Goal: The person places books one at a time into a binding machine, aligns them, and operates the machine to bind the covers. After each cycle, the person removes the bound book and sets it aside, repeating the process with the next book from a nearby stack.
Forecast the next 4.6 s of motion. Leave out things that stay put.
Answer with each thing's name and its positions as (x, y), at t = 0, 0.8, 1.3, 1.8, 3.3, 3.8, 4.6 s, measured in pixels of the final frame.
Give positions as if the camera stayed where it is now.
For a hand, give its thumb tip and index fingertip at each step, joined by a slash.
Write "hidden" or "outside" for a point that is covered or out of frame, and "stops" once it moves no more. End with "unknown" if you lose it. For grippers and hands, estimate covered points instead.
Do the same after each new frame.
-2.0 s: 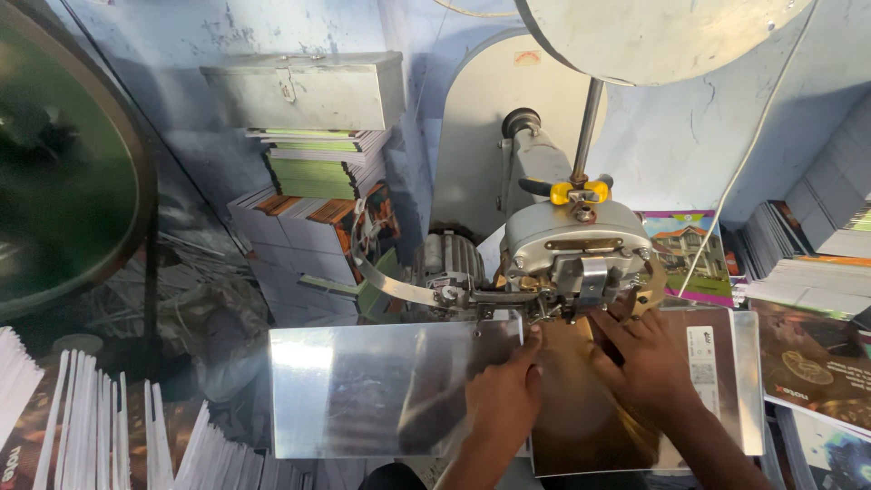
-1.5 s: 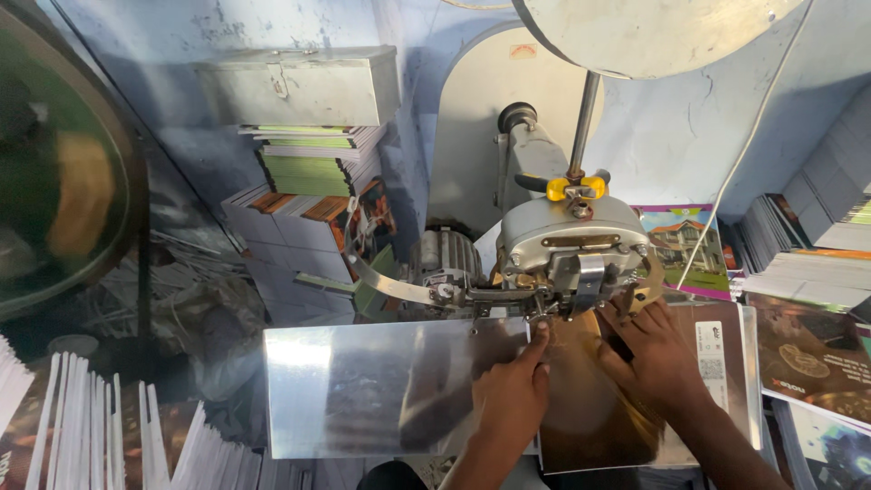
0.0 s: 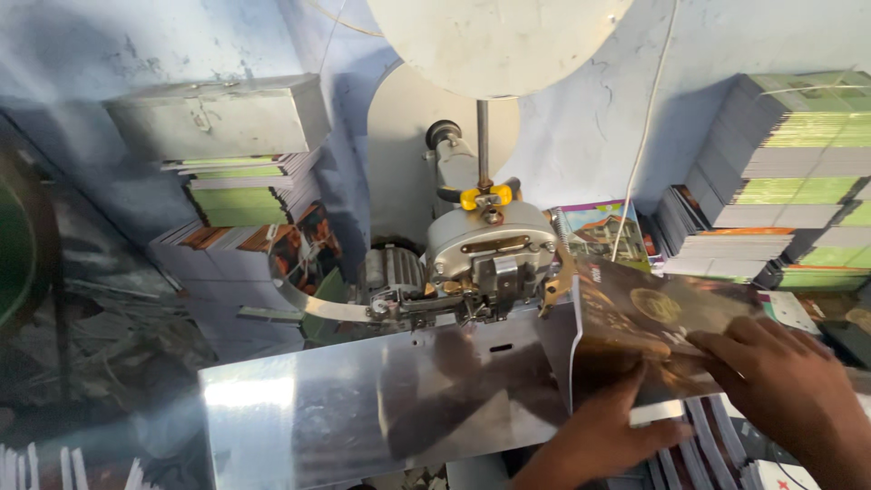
brown noteX notebook: (663, 333) (690, 362) (663, 344) (700, 349) (680, 412) hidden hidden
left hand: (689, 431)/(637, 357) (638, 371)/(654, 348) (597, 340)/(611, 313) (629, 329)/(636, 310) (593, 356)/(577, 335) (597, 369)/(576, 333) (483, 381)/(464, 344)
right hand: (704, 363)/(700, 335) (654, 446)/(664, 398) (749, 433)/(748, 409) (760, 463)/(753, 440) (704, 413)/(698, 422) (704, 356)/(725, 344) (507, 370)/(506, 342)

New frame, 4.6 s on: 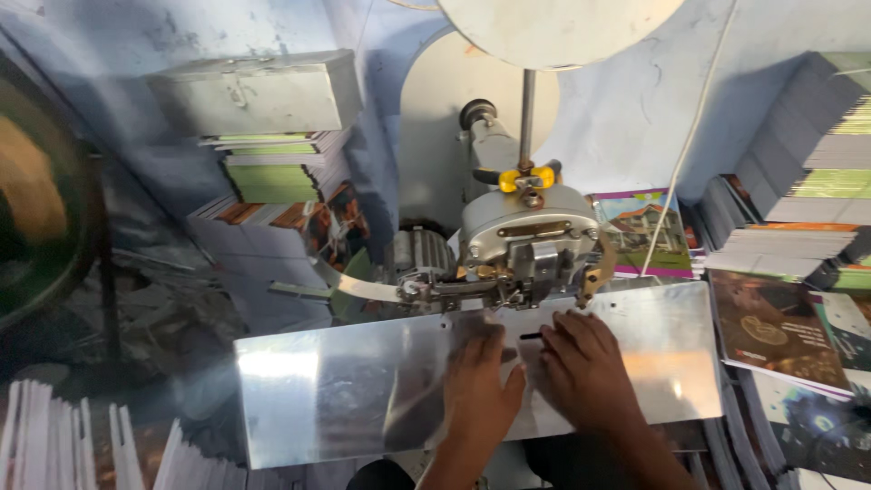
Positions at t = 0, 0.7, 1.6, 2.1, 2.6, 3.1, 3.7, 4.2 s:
left hand: (520, 369)/(502, 330) (413, 374)/(393, 339) outside outside outside outside outside outside
right hand: (547, 359)/(547, 330) (436, 361)/(408, 333) (377, 339)/(384, 312) (381, 342)/(386, 313) (386, 345)/(389, 309) (174, 399)/(186, 371) outside (78, 383)/(68, 353)

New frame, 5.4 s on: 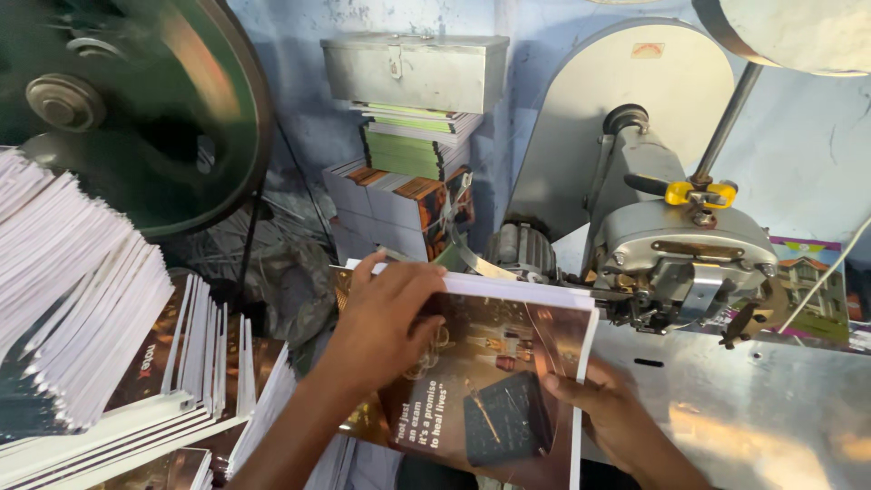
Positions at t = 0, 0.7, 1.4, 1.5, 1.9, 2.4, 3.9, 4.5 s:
brown noteX notebook: (463, 374) (486, 382) (439, 394) (425, 393) (390, 387) (321, 351) (426, 366) (441, 370)
left hand: (438, 323)/(438, 286) (376, 334)/(381, 324) (347, 405)/(351, 374) (338, 407)/(345, 373) (299, 408)/(307, 384) (148, 372)/(203, 364) (352, 320)/(341, 298) (369, 329)/(356, 289)
right hand: (552, 379)/(536, 354) (582, 396)/(572, 361) (570, 391)/(569, 338) (561, 396)/(546, 351) (523, 467)/(502, 440) (438, 424)/(421, 401) (504, 327)/(502, 334) (521, 328)/(527, 338)

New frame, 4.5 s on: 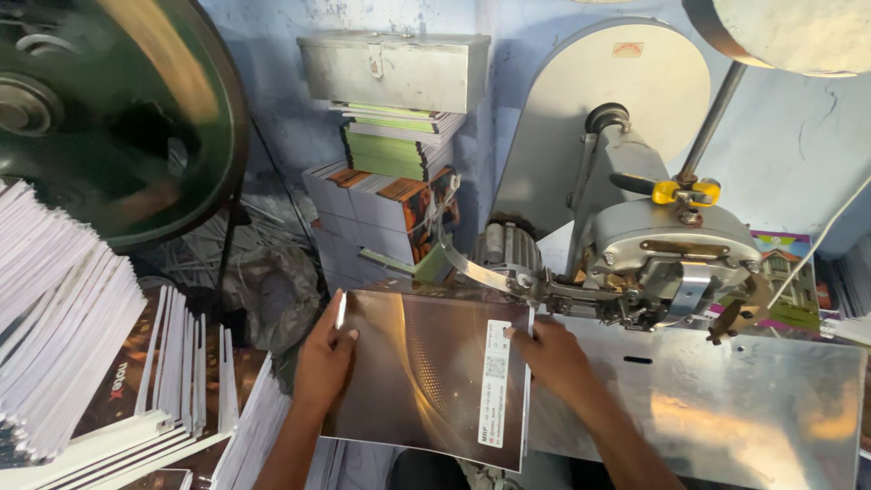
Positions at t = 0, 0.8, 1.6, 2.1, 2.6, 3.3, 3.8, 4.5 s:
brown noteX notebook: (429, 377) (512, 392) (561, 395) (569, 396) (578, 399) (632, 406) (640, 411) (696, 421)
left hand: (353, 337)/(339, 296) (429, 346)/(424, 302) (473, 352)/(472, 306) (477, 352)/(477, 308) (489, 354)/(489, 310) (538, 361)/(539, 319) (547, 370)/(543, 326) (593, 376)/(594, 326)
right hand: (509, 332)/(515, 342) (604, 347)/(603, 359) (652, 361)/(674, 320) (662, 367)/(670, 325) (671, 373)/(676, 326) (661, 362)/(680, 325) (671, 365)/(690, 329) (666, 348)/(662, 331)

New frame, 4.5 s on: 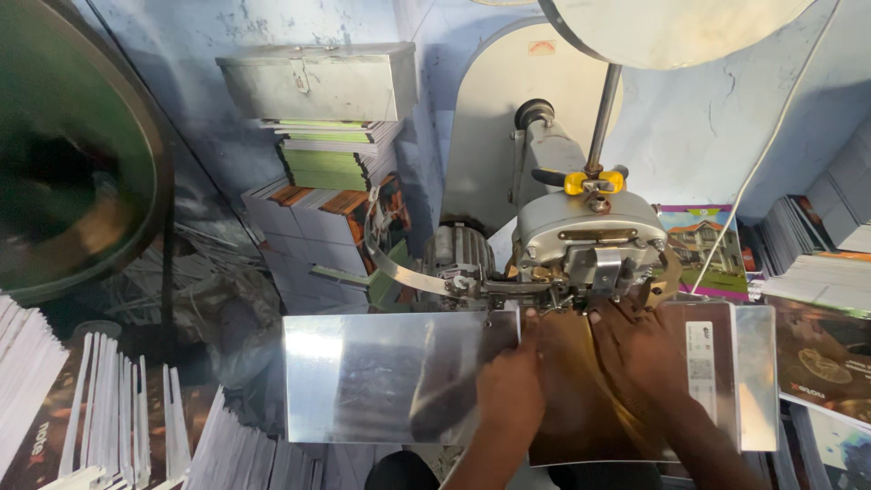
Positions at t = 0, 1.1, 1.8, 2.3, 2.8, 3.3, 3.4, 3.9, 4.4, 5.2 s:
brown noteX notebook: (629, 385) (654, 380) (658, 386) (687, 384) (782, 359) (813, 373) (827, 375) (843, 374) (792, 346) (777, 351)
left hand: (537, 358)/(532, 310) (564, 370)/(562, 328) (564, 373)/(562, 329) (600, 404)/(578, 326) (733, 435)/(682, 360) outside/(825, 356) outside/(860, 409) (715, 357)/(730, 346) (675, 328)/(708, 299) (715, 336)/(684, 300)
right hand: (596, 321)/(593, 306) (620, 321)/(621, 301) (628, 330)/(627, 316) (689, 347)/(670, 282) (792, 354)/(783, 318) (856, 471)/(860, 402) (843, 485)/(837, 424) (800, 458)/(841, 417) outside outside

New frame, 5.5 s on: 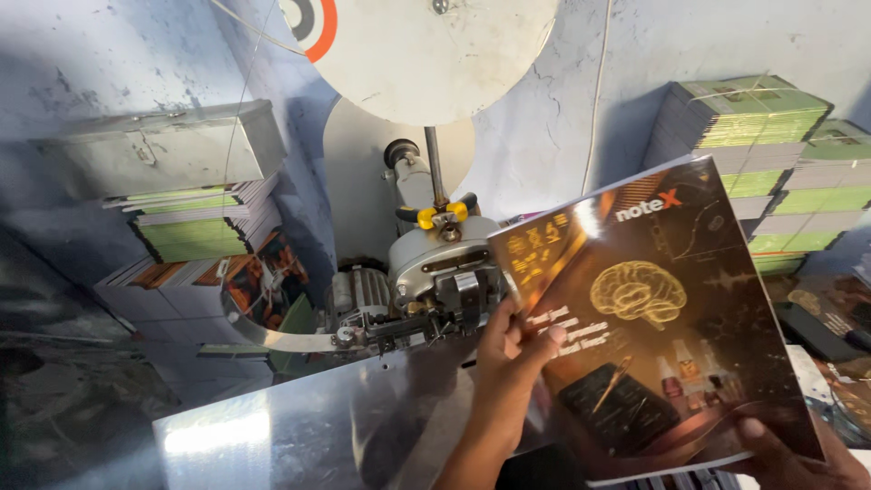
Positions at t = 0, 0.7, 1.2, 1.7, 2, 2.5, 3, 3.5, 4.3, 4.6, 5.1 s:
brown noteX notebook: (646, 324) (724, 342) (666, 345) hidden hidden hidden hidden hidden hidden hidden hidden
left hand: (559, 333)/(540, 287) (551, 379)/(557, 359) (538, 384)/(532, 352) (522, 397)/(510, 363) (520, 397)/(506, 360) (490, 405)/(477, 366) (405, 417)/(393, 378) (344, 427)/(326, 391) outside outside outside
right hand: (748, 424)/(739, 404) (785, 408)/(786, 400) (701, 386)/(697, 378) (665, 357)/(704, 359) (610, 326)/(630, 289) (524, 364)/(532, 323) (438, 391)/(433, 357) (373, 394)/(353, 365) (316, 395)/(296, 363) stops

